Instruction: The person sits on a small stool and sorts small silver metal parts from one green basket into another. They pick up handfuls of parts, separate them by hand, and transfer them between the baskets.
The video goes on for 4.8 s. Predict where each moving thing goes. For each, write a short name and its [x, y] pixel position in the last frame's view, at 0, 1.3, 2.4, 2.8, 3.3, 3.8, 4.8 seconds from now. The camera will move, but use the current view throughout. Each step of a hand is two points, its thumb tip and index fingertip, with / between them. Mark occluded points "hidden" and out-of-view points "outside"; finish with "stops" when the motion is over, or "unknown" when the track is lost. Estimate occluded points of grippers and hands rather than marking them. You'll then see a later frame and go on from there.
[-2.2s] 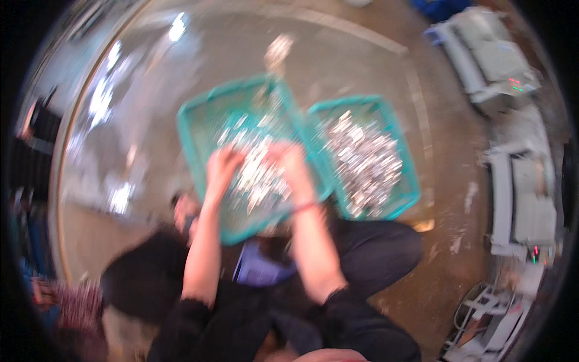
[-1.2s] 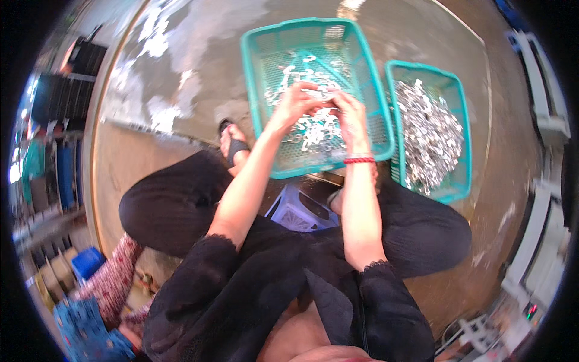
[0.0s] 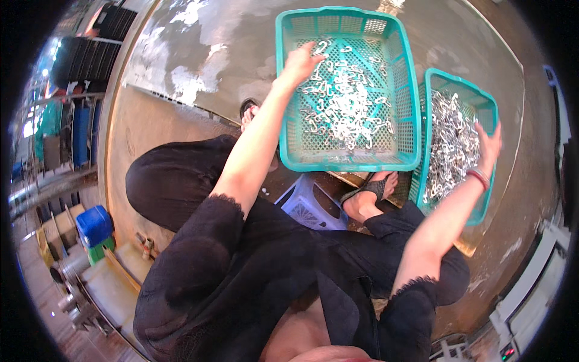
handful of silver metal hooks: hidden [525, 125] [365, 96] [353, 92] [349, 94] [346, 88] [389, 71]
left hand: [326, 62]/[317, 47] [353, 85]/[356, 76] [354, 81]/[349, 70] [341, 75]/[344, 68] [332, 81]/[346, 79] [349, 82]/[355, 74] [349, 35]/[349, 25]
right hand: [474, 125]/[495, 120] [538, 132]/[524, 110] [384, 100]/[377, 92] [359, 97]/[356, 91] [370, 98]/[365, 85] [357, 93]/[352, 85] [392, 60]/[383, 63]

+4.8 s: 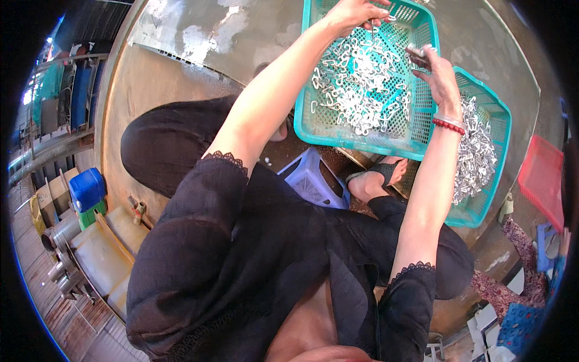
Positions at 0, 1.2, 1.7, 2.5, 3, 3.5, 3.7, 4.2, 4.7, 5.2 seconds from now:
handful of silver metal hooks: [418, 57] [387, 85] hidden hidden hidden hidden hidden hidden hidden hidden
handful of silver metal hooks: hidden hidden hidden [463, 160] [546, 163] [412, 39] [411, 13] [421, 58] [399, 53] [400, 35]
left hand: [385, 13]/[385, 4] [348, 95]/[365, 80] [367, 26]/[361, 22] [350, 85]/[367, 76] [377, 48]/[382, 24] [398, 9]/[411, 20] outside [414, 53]/[415, 39] [395, 30]/[395, 30] outside
right hand: [424, 47]/[412, 48] [387, 85]/[394, 76] [486, 141]/[502, 151] [461, 163]/[466, 166] [550, 173]/[550, 165] [423, 52]/[423, 40] [428, 40]/[431, 33] [410, 52]/[405, 40] [416, 53]/[409, 44] [411, 19]/[400, 19]

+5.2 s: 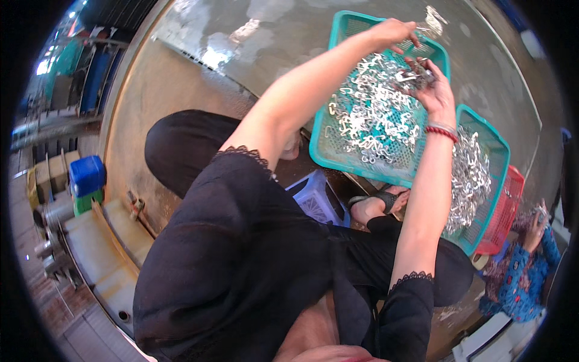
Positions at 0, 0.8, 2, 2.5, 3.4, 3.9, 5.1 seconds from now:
handful of silver metal hooks: [416, 77] [425, 86] hidden hidden hidden hidden hidden
left hand: [416, 29]/[419, 42] [409, 49]/[411, 49] [392, 47]/[392, 59] [378, 71]/[382, 56] [396, 83]/[406, 56] [401, 78]/[407, 65] [400, 83]/[399, 76]
right hand: [428, 63]/[418, 62] [429, 88]/[431, 70] [397, 97]/[393, 94] [408, 101]/[408, 86] [412, 96]/[410, 85] [424, 94]/[420, 86] [423, 86]/[420, 77]

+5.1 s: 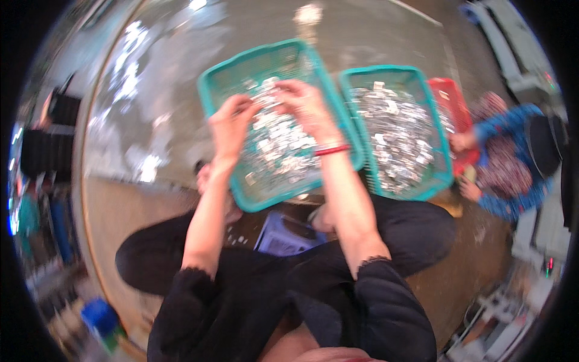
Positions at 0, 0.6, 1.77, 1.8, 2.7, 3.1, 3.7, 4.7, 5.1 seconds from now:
small cluster of silver metal hooks: [268, 96] [267, 96] [273, 110] [273, 109] [271, 118] [271, 115] [276, 113] [285, 101] [289, 76]
left hand: [258, 107]/[254, 101] [260, 114]/[255, 114] [262, 119]/[255, 120] [260, 118]/[253, 119] [267, 121]/[260, 119] [258, 121]/[253, 120] [264, 119]/[261, 119] [264, 112]/[260, 101] [248, 96]/[235, 84]
right hand: [279, 92]/[276, 85] [276, 92]/[278, 82] [281, 102]/[281, 101] [280, 101]/[280, 101] [271, 106]/[272, 110] [274, 109]/[276, 112] [289, 103]/[280, 108] [288, 99]/[288, 90] [294, 76]/[291, 73]

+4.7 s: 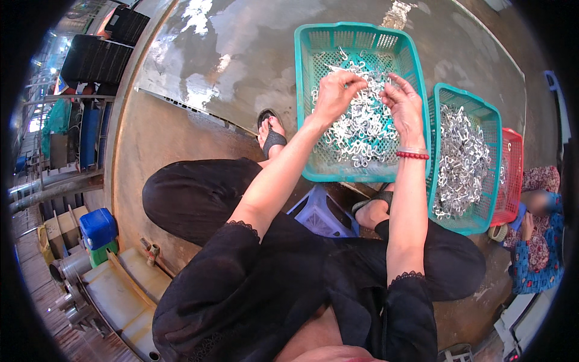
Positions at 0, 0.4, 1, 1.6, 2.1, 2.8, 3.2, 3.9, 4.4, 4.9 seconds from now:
small cluster of silver metal hooks: [384, 86] [397, 64] [396, 98] [390, 89] [373, 108] [377, 93] [379, 102] [381, 95] [378, 91] [383, 94]
left hand: [363, 87]/[362, 75] [347, 65]/[336, 48] [356, 96]/[356, 87] [381, 91]/[381, 87] [358, 104]/[357, 101] [367, 96]/[364, 95] [366, 106]/[363, 106] [371, 100]/[364, 99] [367, 100]/[361, 99] [368, 101]/[363, 106]
right hand: [389, 85]/[389, 77] [404, 67]/[397, 62] [400, 92]/[395, 88] [399, 91]/[397, 84] [385, 108]/[384, 104] [394, 91]/[393, 89] [390, 92]/[389, 90] [394, 83]/[393, 80] stops

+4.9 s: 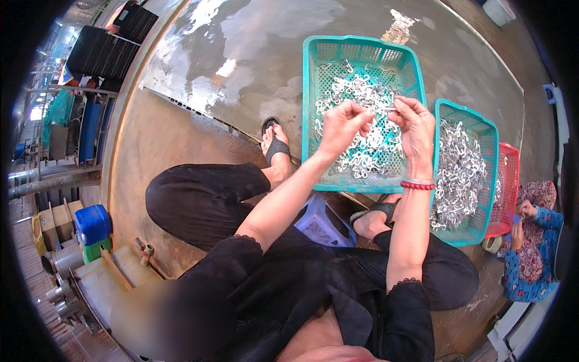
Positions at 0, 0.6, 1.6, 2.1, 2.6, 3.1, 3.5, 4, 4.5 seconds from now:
small cluster of silver metal hooks: [387, 109] [377, 110] [374, 114] [378, 115] hidden hidden hidden hidden hidden
small cluster of silver metal hooks: hidden hidden hidden hidden hidden [381, 94] [377, 93] [357, 37] hidden
left hand: [373, 115]/[368, 120] [365, 110]/[362, 115] [367, 117]/[366, 115] [367, 112]/[367, 107] [366, 102]/[371, 83] [377, 89]/[369, 87] [366, 76]/[366, 72] [364, 42]/[361, 28] [349, 99]/[347, 93]
right hand: [399, 101]/[398, 98] [392, 104]/[388, 102] [382, 108]/[379, 109] [380, 115]/[377, 116] [399, 101]/[401, 94] [390, 88]/[376, 88] [395, 103]/[392, 97] [417, 69]/[405, 63] [367, 116]/[370, 97]

